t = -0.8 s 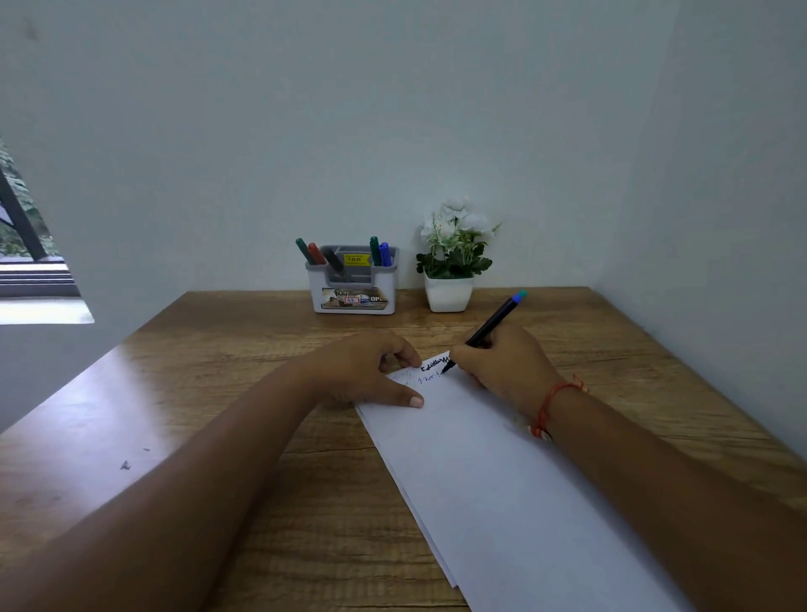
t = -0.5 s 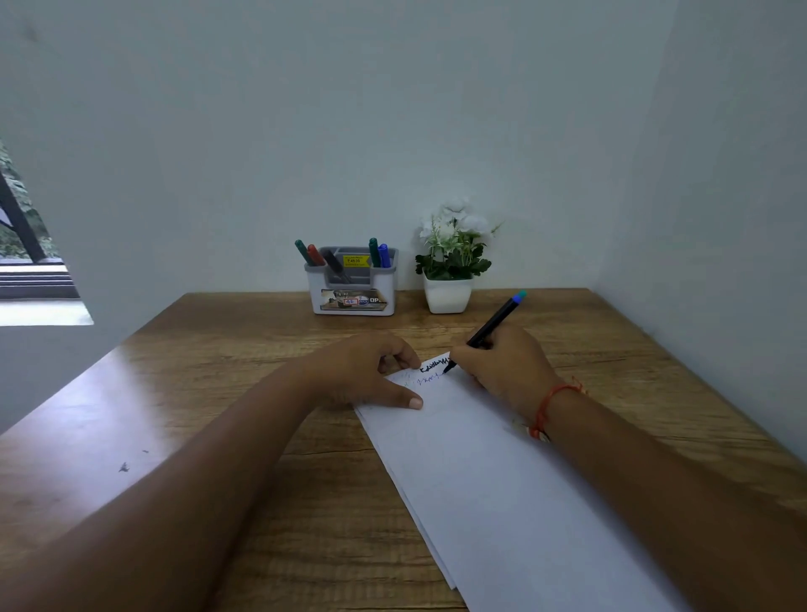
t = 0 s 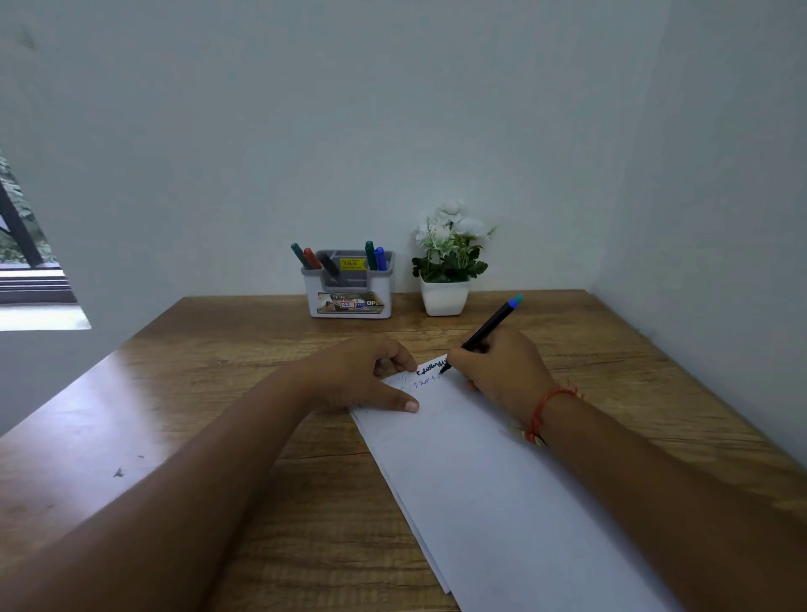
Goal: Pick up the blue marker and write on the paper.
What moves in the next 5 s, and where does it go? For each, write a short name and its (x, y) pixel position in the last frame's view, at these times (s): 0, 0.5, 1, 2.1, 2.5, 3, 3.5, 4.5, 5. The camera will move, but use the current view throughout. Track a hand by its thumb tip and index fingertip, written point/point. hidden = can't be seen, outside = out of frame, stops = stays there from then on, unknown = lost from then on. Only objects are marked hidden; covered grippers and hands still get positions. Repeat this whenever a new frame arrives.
black marker with blue cap: (483, 333) (462, 345) (496, 322) (430, 323) (431, 315) (434, 318) (392, 267) (382, 226) (387, 254)
left hand: (417, 400)/(420, 363) (417, 399)/(420, 363) (419, 398)/(420, 362) (372, 284)/(390, 302) (381, 284)/(401, 297) (387, 290)/(401, 290) (351, 250)/(346, 237) (361, 181)/(363, 187) (388, 223)/(386, 232)
right hand: (454, 351)/(456, 362) (431, 367)/(436, 374) (465, 334)/(462, 337) (441, 319)/(424, 311) (434, 327)/(441, 314) (446, 307)/(446, 342) (512, 258)/(469, 282) (479, 289)/(474, 307) (478, 290)/(474, 310)

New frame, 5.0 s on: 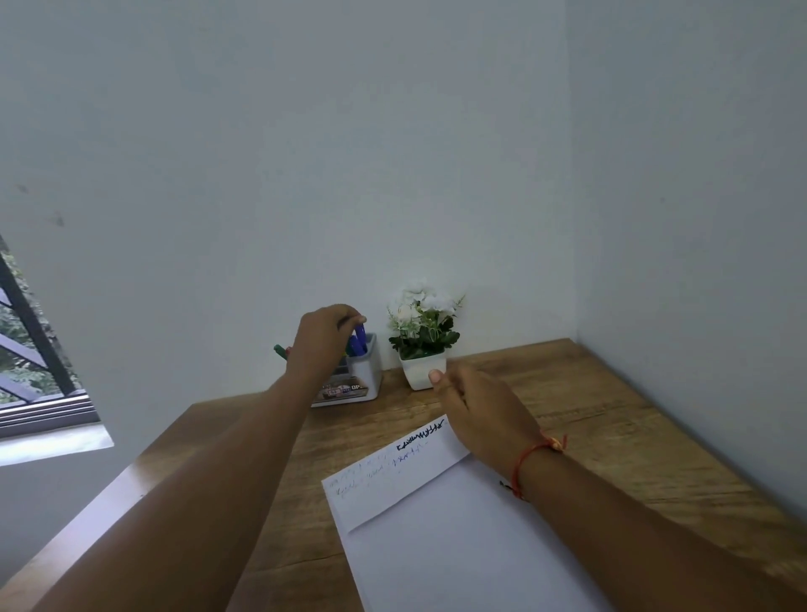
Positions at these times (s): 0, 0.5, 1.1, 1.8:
left hand: (356, 314)/(357, 321) (355, 375)/(357, 374) (387, 487)/(390, 452) (382, 469)/(357, 423)
right hand: (435, 370)/(443, 386) (432, 387)/(447, 382) (447, 441)/(457, 417) (439, 413)/(484, 397)

